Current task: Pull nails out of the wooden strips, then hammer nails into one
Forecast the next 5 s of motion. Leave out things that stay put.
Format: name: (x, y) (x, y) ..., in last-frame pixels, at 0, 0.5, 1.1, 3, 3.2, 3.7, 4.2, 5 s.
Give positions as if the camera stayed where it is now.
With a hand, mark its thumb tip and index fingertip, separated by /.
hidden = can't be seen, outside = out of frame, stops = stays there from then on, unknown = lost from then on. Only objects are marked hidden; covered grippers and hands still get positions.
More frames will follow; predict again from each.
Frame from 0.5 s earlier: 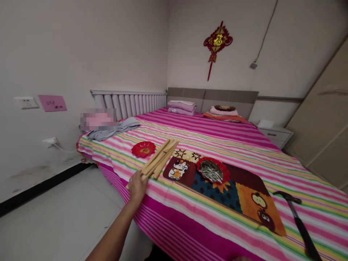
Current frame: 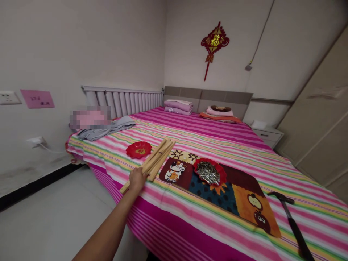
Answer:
wooden strip with rows of holes: (154, 159) (179, 172) (199, 186) (202, 181) stops
patchwork cartoon cat mat: (213, 186) (213, 186) (213, 186) (211, 176) stops
left hand: (146, 172)/(144, 173) (158, 187)/(156, 192) (180, 176)/(174, 179) (177, 179)/(172, 179) (176, 182)/(172, 178) (176, 181)/(171, 181) (174, 182)/(171, 181) (172, 180)/(170, 179)

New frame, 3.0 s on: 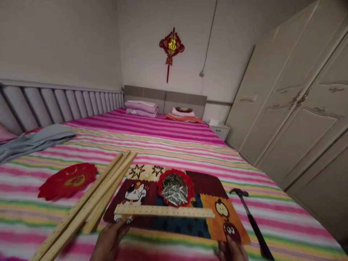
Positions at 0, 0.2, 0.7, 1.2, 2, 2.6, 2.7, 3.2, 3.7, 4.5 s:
left hand: (132, 215)/(125, 217) (131, 219)/(126, 216) (132, 217)/(124, 220) (129, 218)/(123, 221) (128, 217)/(122, 218) (129, 216)/(120, 221) (129, 216)/(120, 222) (143, 221)/(139, 227) (144, 221)/(137, 231) (155, 215)/(155, 207)

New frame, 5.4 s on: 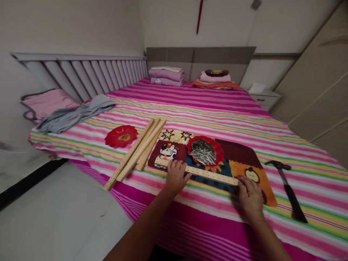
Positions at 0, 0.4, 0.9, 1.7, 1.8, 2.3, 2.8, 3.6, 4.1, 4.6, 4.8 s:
wooden strip with rows of holes: (198, 172) (196, 172) (190, 167) stops
small steel nail: hidden hidden hidden hidden hidden hidden hidden (216, 160) (235, 176) (246, 178) (245, 179)
left hand: (188, 172)/(186, 164) (187, 171)/(185, 163) (194, 198)/(197, 198) (189, 204)/(193, 205) (188, 204)/(193, 206) (187, 207)/(194, 208) (188, 209)/(195, 211) (190, 207)/(195, 210) (192, 205)/(195, 207) stops
right hand: (237, 181)/(233, 178) (243, 187)/(240, 181) (232, 227)/(228, 218) (245, 236)/(242, 223) (244, 232)/(240, 221) (218, 166)/(215, 166) (208, 159)/(207, 160) (219, 158)/(218, 160) (240, 173)/(242, 174) (252, 179)/(251, 181) (251, 179)/(250, 181)

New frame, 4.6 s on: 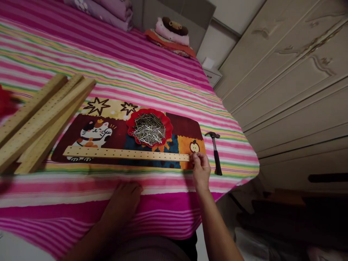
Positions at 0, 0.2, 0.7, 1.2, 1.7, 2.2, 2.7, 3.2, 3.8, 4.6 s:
small steel nail: hidden hidden hidden hidden hidden hidden (161, 132) (170, 139) (195, 160) (191, 156)
right hand: (195, 155)/(195, 156) (194, 155)/(193, 156) (192, 154)/(190, 155) (190, 154)/(189, 154) (196, 157)/(196, 155) (165, 136)/(161, 137) (163, 135)/(160, 134) (172, 142)/(172, 141) (197, 166)/(200, 163) (194, 158)/(192, 157)

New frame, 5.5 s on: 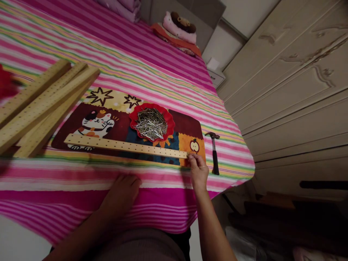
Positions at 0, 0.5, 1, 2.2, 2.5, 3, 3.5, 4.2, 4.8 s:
small steel nail: hidden hidden hidden (170, 141) (196, 149) (192, 148) (189, 149) (187, 150) (186, 150)
right hand: (191, 156)/(189, 155) (192, 157)/(193, 155) (172, 144)/(168, 145) (173, 141)/(173, 142) (198, 148)/(201, 148) (194, 149)/(191, 150) (191, 149)/(188, 150) stops

